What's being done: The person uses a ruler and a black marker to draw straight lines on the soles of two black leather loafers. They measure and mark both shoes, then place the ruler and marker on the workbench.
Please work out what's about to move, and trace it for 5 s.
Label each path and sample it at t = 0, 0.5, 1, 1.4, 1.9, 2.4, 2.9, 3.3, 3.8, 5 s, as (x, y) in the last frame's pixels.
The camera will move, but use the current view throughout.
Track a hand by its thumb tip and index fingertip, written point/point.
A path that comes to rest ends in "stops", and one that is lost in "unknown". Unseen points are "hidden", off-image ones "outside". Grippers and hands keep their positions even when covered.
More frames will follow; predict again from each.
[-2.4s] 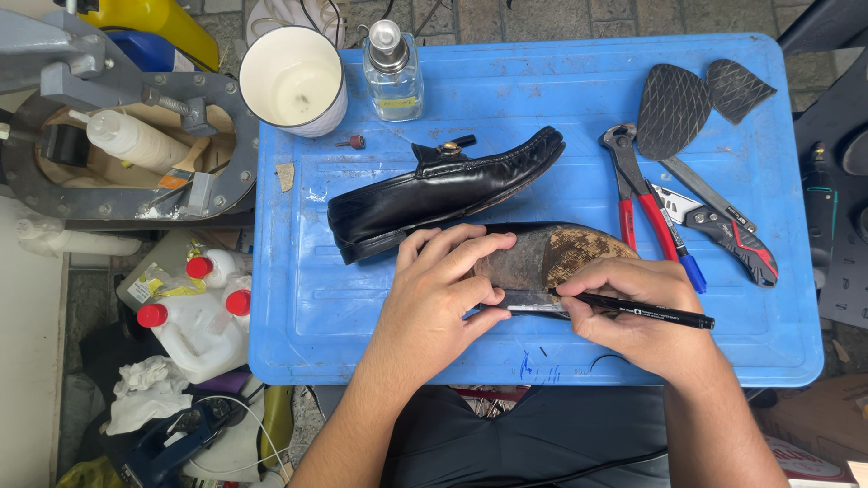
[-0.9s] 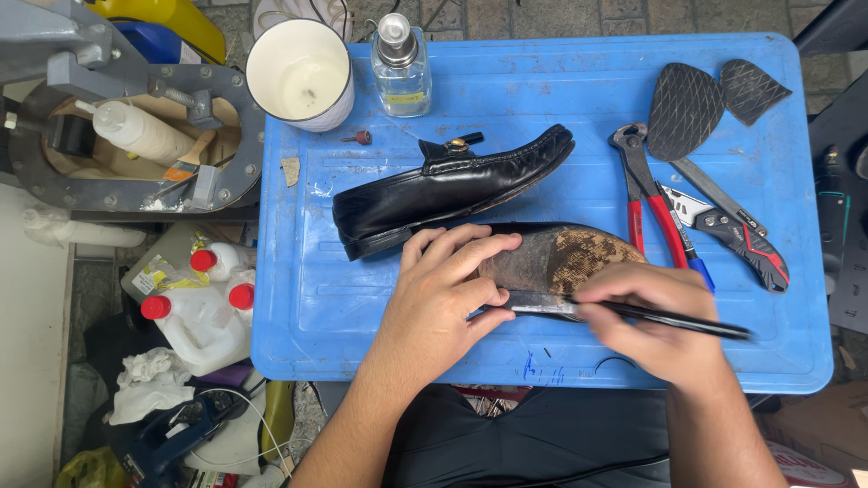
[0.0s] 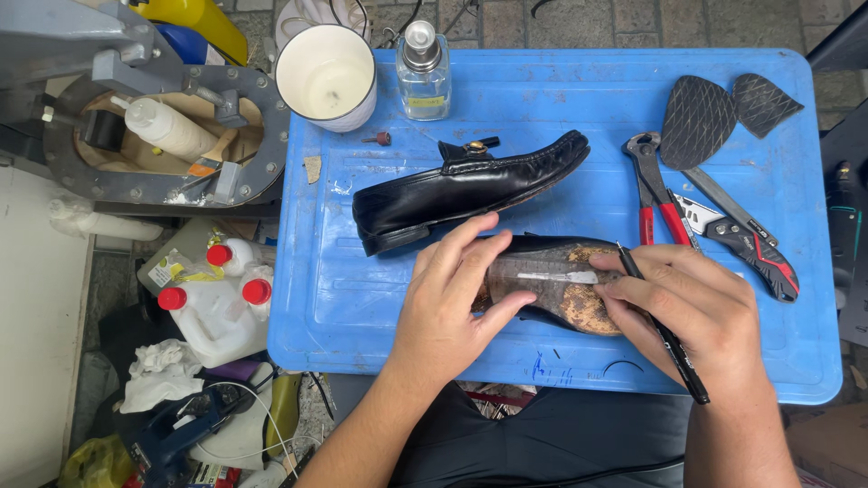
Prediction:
clear plastic ruler: (597, 278) (608, 271) (611, 268) (608, 267) (580, 269) (571, 269) (568, 268) (569, 267) (570, 267) (578, 268)
black marker: (663, 325) (658, 319) (654, 319) (683, 331) (666, 256) (652, 257) (647, 257) (646, 255) (646, 256) (668, 268)
left hand: (533, 300)/(510, 240) (528, 283)/(520, 270) (526, 279)/(521, 269) stops
right hand: (602, 297)/(614, 285) (602, 286)/(612, 280) (603, 280)/(611, 279) (631, 294)/(617, 263) (596, 265)/(595, 247) (585, 264)/(588, 250) (583, 264)/(584, 251) (581, 262)/(583, 250) (582, 265)/(584, 253) (595, 254)/(592, 243)

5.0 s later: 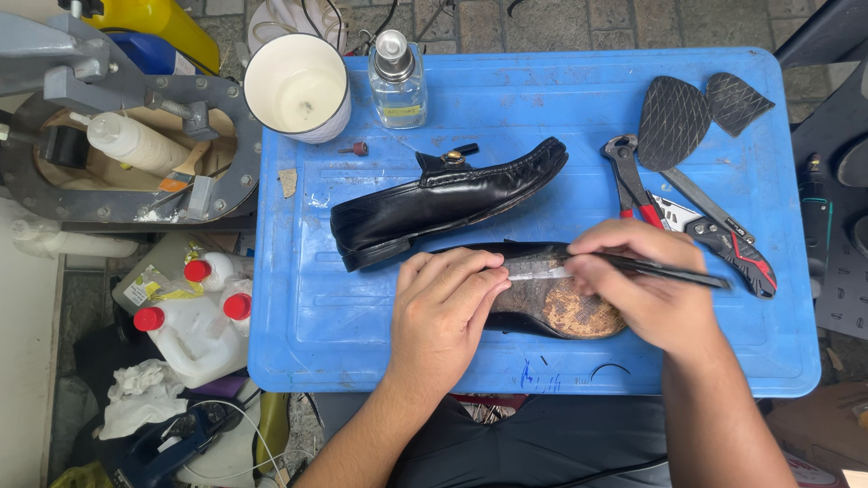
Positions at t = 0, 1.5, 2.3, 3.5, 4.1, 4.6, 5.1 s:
clear plastic ruler: (559, 271) (528, 318) (533, 315) stops
black marker: (647, 268) (617, 290) (614, 291) (612, 289) (611, 289) (614, 289) (637, 289)
left hand: (508, 281)/(501, 274) (533, 306)/(521, 239) (539, 305)/(526, 239) (537, 303)/(525, 238) (539, 303)/(524, 237) (544, 313)/(522, 238) (543, 312)/(521, 240)
right hand: (576, 257)/(573, 245) (574, 284)/(584, 245) (574, 281)/(582, 247) (573, 279)/(581, 247) (572, 278)/(580, 246) (572, 277)/(582, 247) (598, 271)/(587, 239)

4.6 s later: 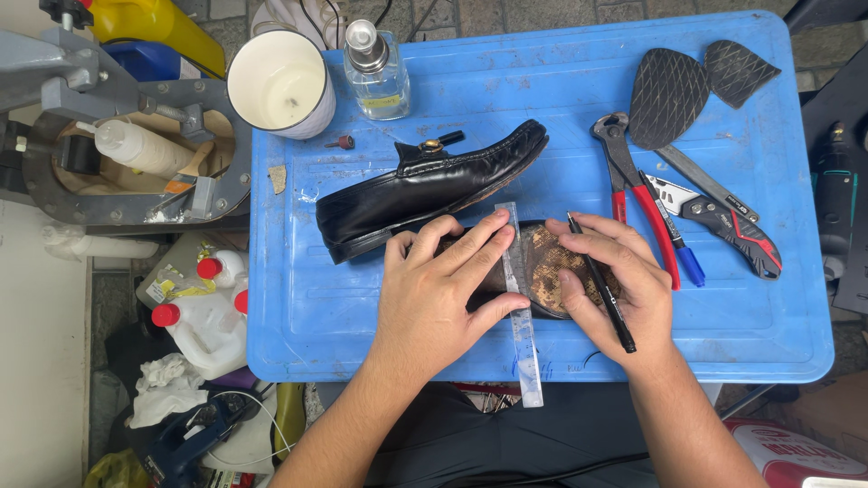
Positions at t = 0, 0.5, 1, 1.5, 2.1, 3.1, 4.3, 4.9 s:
black marker: (602, 282) (626, 282) (600, 205) (584, 230) (591, 233) (574, 253) (565, 274) (574, 278)
right hand: (560, 270)/(567, 239) (586, 263)/(573, 231) (560, 232)/(571, 201) (544, 240)/(558, 216) (548, 248)/(559, 225) (533, 268)/(544, 249) (534, 291)/(543, 273) (535, 292)/(543, 275)

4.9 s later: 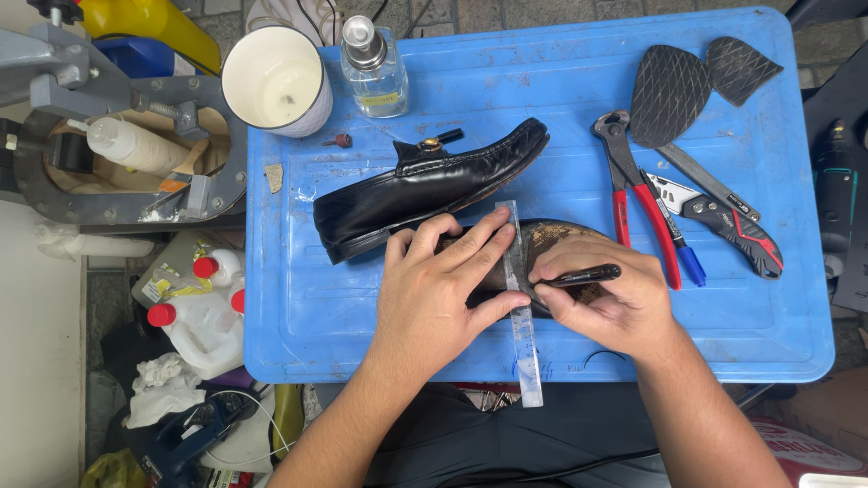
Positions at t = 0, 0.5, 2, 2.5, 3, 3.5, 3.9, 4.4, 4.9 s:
clear plastic ruler: (519, 304) (521, 305) (521, 303) (521, 304) (521, 305) (519, 305) (519, 305) (518, 306) (506, 321)
black marker: (578, 277) (579, 276) (576, 198) (575, 212) (569, 242) (568, 264) (570, 287) (577, 285) (683, 261)
left hand: (530, 307)/(506, 233) (530, 307)/(506, 233) (530, 306)/(508, 231) (531, 307)/(509, 233) (530, 305)/(508, 234) (529, 306)/(507, 232) (527, 305)/(508, 232) (529, 307)/(507, 233) (516, 320)/(497, 246)
right hand: (538, 290)/(546, 273) (539, 290)/(547, 273) (540, 225)/(548, 205) (538, 242)/(551, 224) (538, 270)/(547, 254) (537, 289)/(545, 273) (532, 298)/(544, 281) (534, 296)/(546, 277) (630, 257)/(644, 252)

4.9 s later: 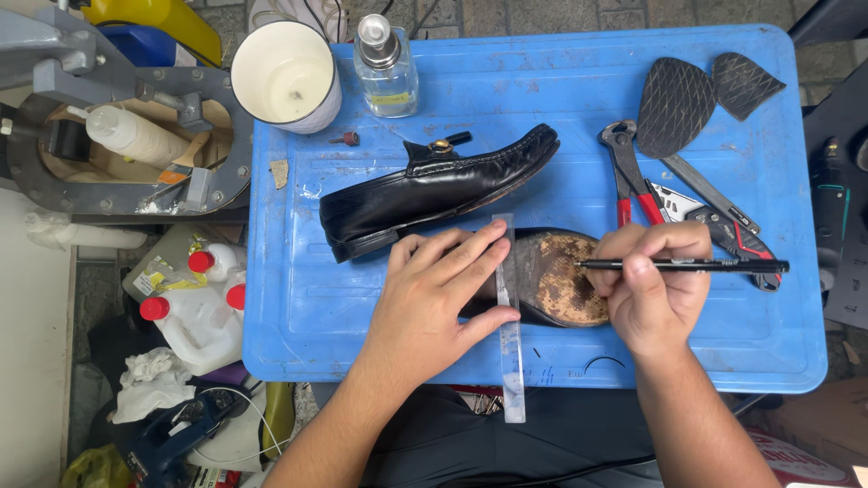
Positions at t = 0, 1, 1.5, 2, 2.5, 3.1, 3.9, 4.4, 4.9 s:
black loafer with worn sole: (510, 275) (503, 282) (500, 284) (500, 282) (499, 279) (498, 280) (490, 285) (489, 285) (494, 253)
clear plastic ruler: (509, 319) (521, 325) (506, 311) (516, 317) (393, 321) (359, 289) (323, 340) stops
black marker: (682, 264) (614, 267) (612, 295) (618, 295) (609, 299) (618, 291) (609, 272) (604, 270) (704, 258)
left hand: (518, 318)/(501, 244) (525, 324)/(509, 250) (513, 318)/(509, 250) (527, 319)/(513, 248) (379, 271)/(381, 255) (356, 292)/(353, 281) (498, 330)/(483, 258) (497, 331)/(482, 257) (490, 302)/(458, 237)
right hand: (631, 259)/(644, 255) (587, 263)/(581, 242) (588, 262)/(583, 244) (584, 264)/(581, 243) (594, 260)/(578, 241) (582, 259)/(581, 242) (567, 268)/(568, 252) (562, 268)/(562, 250) (693, 217)/(701, 208)

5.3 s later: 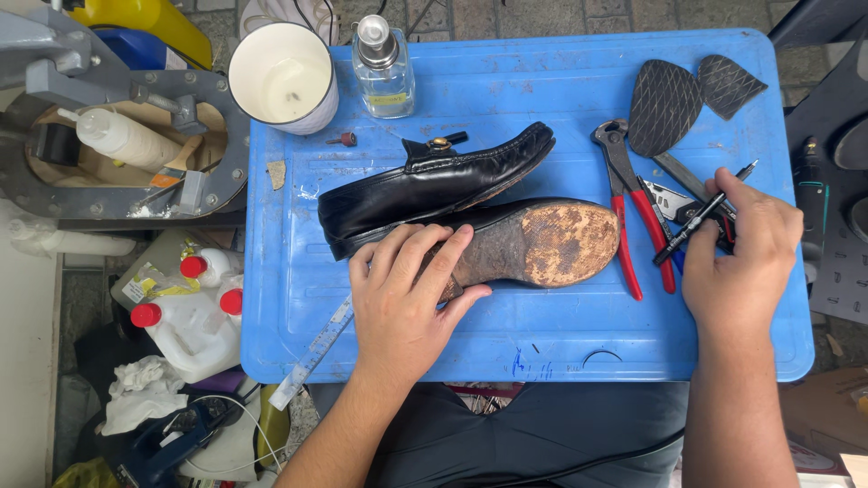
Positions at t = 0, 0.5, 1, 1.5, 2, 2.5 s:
slim grey metal box cutter: (692, 183) (692, 183) (692, 183) (704, 191) (745, 187) (663, 319)
black and red folding utility knife: (705, 221) (724, 224) (742, 250) (726, 274) stops
left hand: (489, 295)/(464, 231) (480, 296)/(467, 223) (490, 294)/(473, 217) (491, 294)/(477, 214) stops
right hand: (715, 226)/(722, 184) (696, 221)/(725, 180) (712, 262)/(726, 223) (709, 219)/(723, 197) (743, 195)/(751, 173) (654, 316)/(664, 297)

